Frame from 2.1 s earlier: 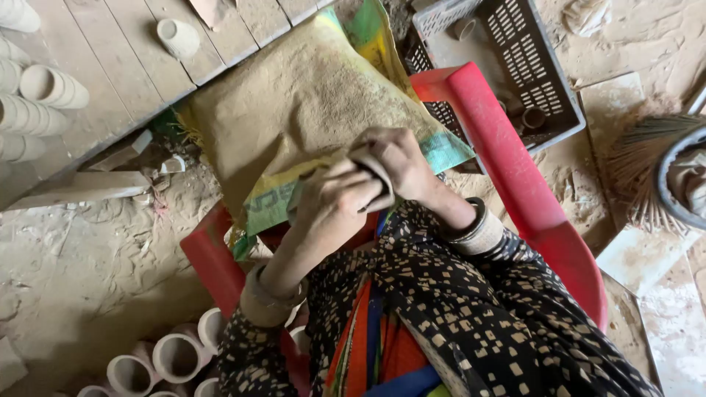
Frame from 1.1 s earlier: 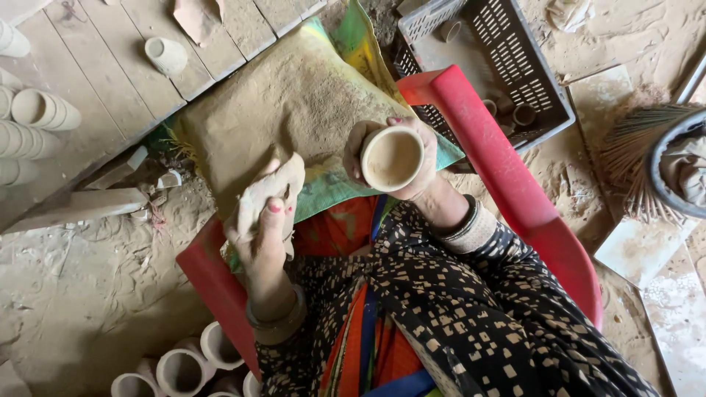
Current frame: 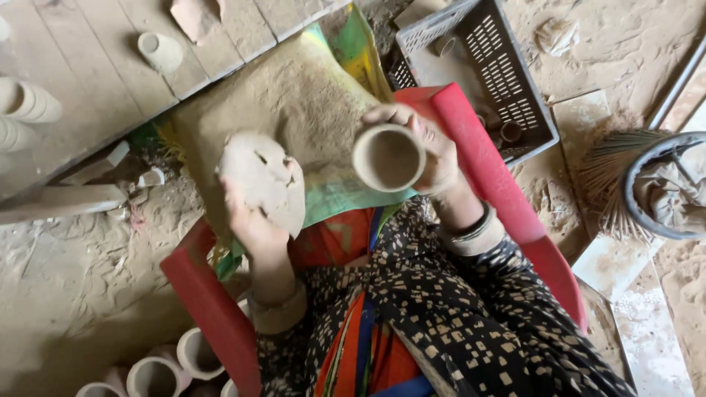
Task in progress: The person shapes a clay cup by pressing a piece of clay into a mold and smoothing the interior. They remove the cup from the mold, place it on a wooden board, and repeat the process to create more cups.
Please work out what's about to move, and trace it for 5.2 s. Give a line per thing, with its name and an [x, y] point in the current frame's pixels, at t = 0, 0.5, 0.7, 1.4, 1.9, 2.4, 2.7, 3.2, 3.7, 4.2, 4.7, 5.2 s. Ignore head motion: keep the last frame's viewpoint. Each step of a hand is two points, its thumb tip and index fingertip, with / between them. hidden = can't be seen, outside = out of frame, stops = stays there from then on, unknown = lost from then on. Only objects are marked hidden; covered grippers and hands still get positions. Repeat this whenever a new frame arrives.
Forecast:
small ribbed clay cup: [389, 158] [395, 166] [392, 170] [377, 185] [371, 182] [371, 173] [388, 169] [389, 161] [372, 170] [384, 156] [363, 163] [385, 156]
worn piece of sandpaper: [265, 182] [281, 196] [288, 202] [318, 213] [317, 198] [315, 194] [294, 205] [277, 198] [288, 191] [365, 178] [338, 181] [368, 196]
left hand: [225, 193]/[230, 149] [255, 188]/[262, 169] [285, 204]/[282, 188] [397, 213]/[389, 191] [382, 203]/[381, 187] [381, 195]/[378, 181] [306, 197]/[315, 186] [282, 204]/[261, 183] [352, 194]/[348, 169] [387, 174]/[383, 161] [366, 184]/[364, 168] [374, 191]/[376, 168]
right hand: [406, 132]/[371, 113] [399, 125]/[365, 155] [400, 132]/[370, 157] [387, 146]/[352, 171] [385, 139]/[350, 162] [389, 136]/[356, 152] [383, 135]/[361, 160] [392, 127]/[365, 152] [375, 134]/[348, 148] [413, 139]/[377, 129] [376, 146]/[353, 145] [403, 150]/[371, 124]

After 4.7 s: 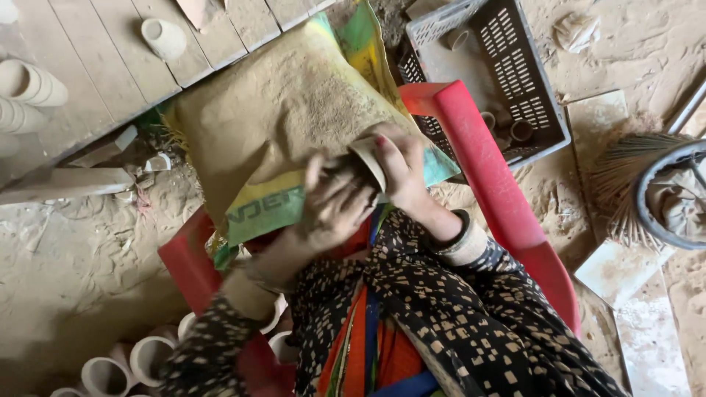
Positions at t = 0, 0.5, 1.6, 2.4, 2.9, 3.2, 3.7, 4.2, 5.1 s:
small ribbed clay cup: [371, 162] [393, 157] [389, 145] [381, 143] [400, 144] [356, 106] [282, 63] [292, 148] [375, 164]
worn piece of sandpaper: [344, 179] [373, 196] [372, 186] [372, 180] [265, 183] [243, 161] [209, 144] [271, 135] [264, 170]
left hand: [372, 184]/[370, 168] [379, 191]/[383, 168] [384, 185]/[387, 164] [379, 183]/[382, 176] [234, 187]/[237, 151] [211, 170]/[216, 138] [181, 157]/[200, 134] [249, 159]/[261, 123] [241, 193]/[243, 159]
right hand: [385, 147]/[362, 144] [412, 152]/[382, 125] [409, 132]/[382, 117] [395, 120]/[375, 123] [418, 117]/[360, 137] [352, 118]/[359, 79] [315, 97]/[292, 69] [308, 177]/[288, 125] [390, 124]/[344, 154]

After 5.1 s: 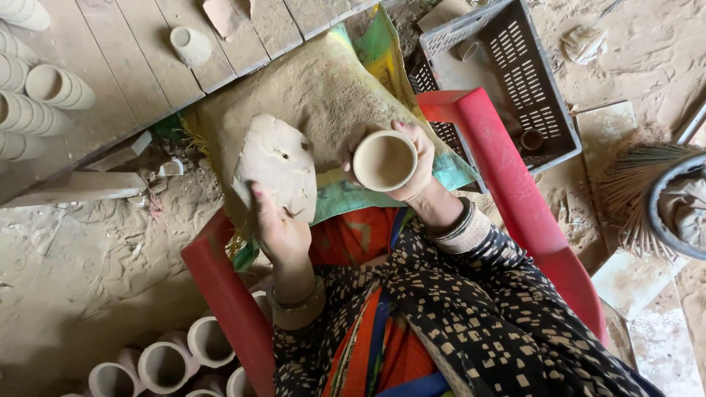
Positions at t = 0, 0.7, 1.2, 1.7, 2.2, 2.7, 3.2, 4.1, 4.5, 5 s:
small ribbed clay cup: [385, 161] [373, 164] [388, 155] [390, 149] [281, 73] [198, 64] [104, 87] [7, 90] stops
worn piece of sandpaper: [277, 168] [338, 188] [354, 175] [294, 171] [162, 151] [177, 164] [176, 165] [165, 164] [161, 170] [191, 173]
left hand: [255, 189]/[257, 158] [402, 190]/[384, 161] [401, 186]/[399, 165] [293, 172]/[306, 160] [153, 150]/[140, 136] [168, 162]/[160, 145] [164, 166]/[169, 144] [164, 167]/[157, 153] [157, 165]/[157, 142] [184, 169]/[184, 155]
right hand: [400, 123]/[355, 152] [397, 128]/[352, 148] [398, 138]/[368, 148] [400, 111]/[371, 122] [302, 44]/[270, 51] [207, 35]/[187, 71] [116, 85]/[122, 88] [85, 121]/[48, 89] [211, 16]/outside outside

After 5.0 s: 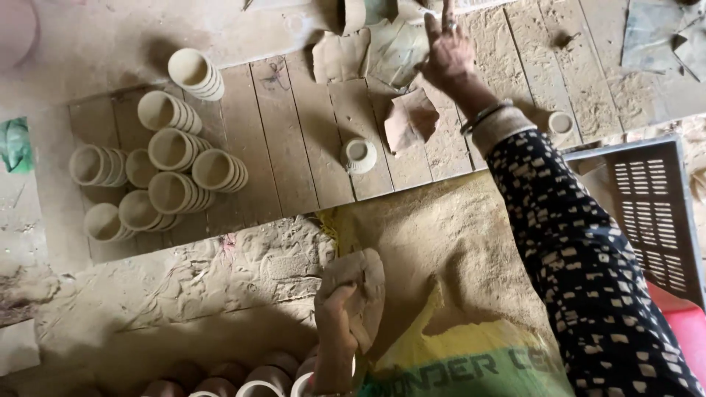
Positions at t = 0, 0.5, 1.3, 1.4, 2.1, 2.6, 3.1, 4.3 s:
worn piece of sandpaper: [355, 293] [352, 297] [356, 290] [359, 295] [382, 307] [395, 287] [405, 287] [415, 379]
small ribbed clay cup: hidden [447, 61] [472, 203] [453, 218] [404, 307] [440, 309] [446, 327] [464, 328]
left hand: [349, 286]/[349, 266] [345, 291]/[349, 265] [348, 283]/[339, 261] [346, 282]/[344, 262] [370, 312]/[386, 275] [395, 315]/[396, 274] [401, 305]/[396, 262] [369, 368]/[410, 332]
right hand: [417, 70]/[430, 7] [474, 39]/[452, 41] [499, 223]/[478, 211] [491, 232]/[469, 217] [426, 331]/[422, 323] [446, 338]/[441, 327] [441, 356]/[436, 347] [478, 360]/[469, 324]

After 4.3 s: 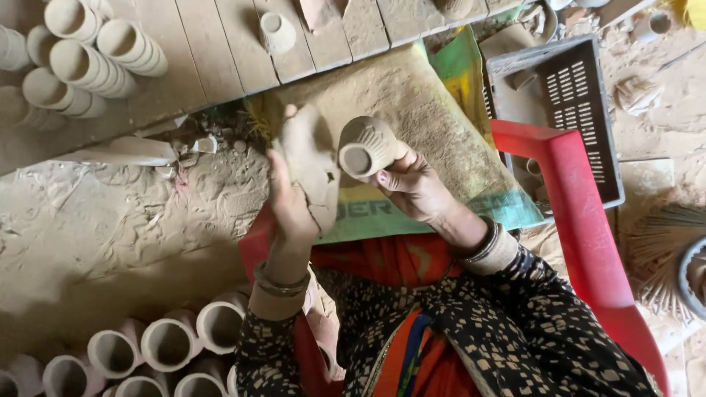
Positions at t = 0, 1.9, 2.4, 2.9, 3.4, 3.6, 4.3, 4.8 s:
worn piece of sandpaper: [310, 163] [327, 179] [330, 164] [362, 184] [329, 178] [340, 166] [406, 190] [467, 162]
small ribbed clay cup: [366, 148] [347, 208] [351, 180] [378, 185] [357, 189] [359, 200] [405, 187] [466, 153]
left hand: [265, 150]/[299, 117] [316, 171]/[322, 129] [309, 144]/[325, 117] [360, 174]/[352, 139] [304, 160]/[352, 134] [305, 168]/[355, 135] [413, 208]/[401, 150] [488, 158]/[457, 109]
right hand: [381, 174]/[372, 145] [365, 216]/[358, 217] [364, 219]/[354, 197] [377, 202]/[374, 193] [382, 208]/[370, 183] [375, 219]/[382, 169] [402, 213]/[399, 153] [463, 171]/[464, 140]

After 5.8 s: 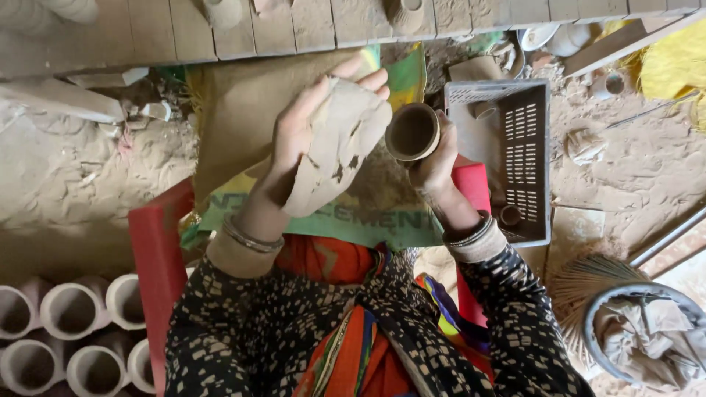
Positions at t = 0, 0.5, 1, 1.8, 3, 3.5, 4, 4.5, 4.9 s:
worn piece of sandpaper: [336, 143] [323, 174] [383, 198] [319, 191] [367, 197] [354, 188] [370, 196] [334, 189] [361, 215]
small ribbed clay cup: [413, 132] [397, 187] [389, 181] hidden [376, 187] [379, 180] [376, 183] [373, 186] [371, 189]
left hand: [315, 78]/[360, 58] [400, 198]/[410, 142] [381, 171]/[388, 122] [346, 217]/[361, 155] [346, 151]/[366, 140] [339, 163]/[360, 136] [389, 210]/[402, 174] [404, 232]/[419, 190] [358, 138]/[390, 127]
right hand: [446, 117]/[410, 115] [390, 176]/[385, 134] [403, 151]/[367, 157] [375, 177]/[358, 177] [376, 178]/[369, 158] [395, 165]/[382, 157] [368, 192]/[364, 169] [388, 196]/[380, 190] [371, 178]/[369, 162]

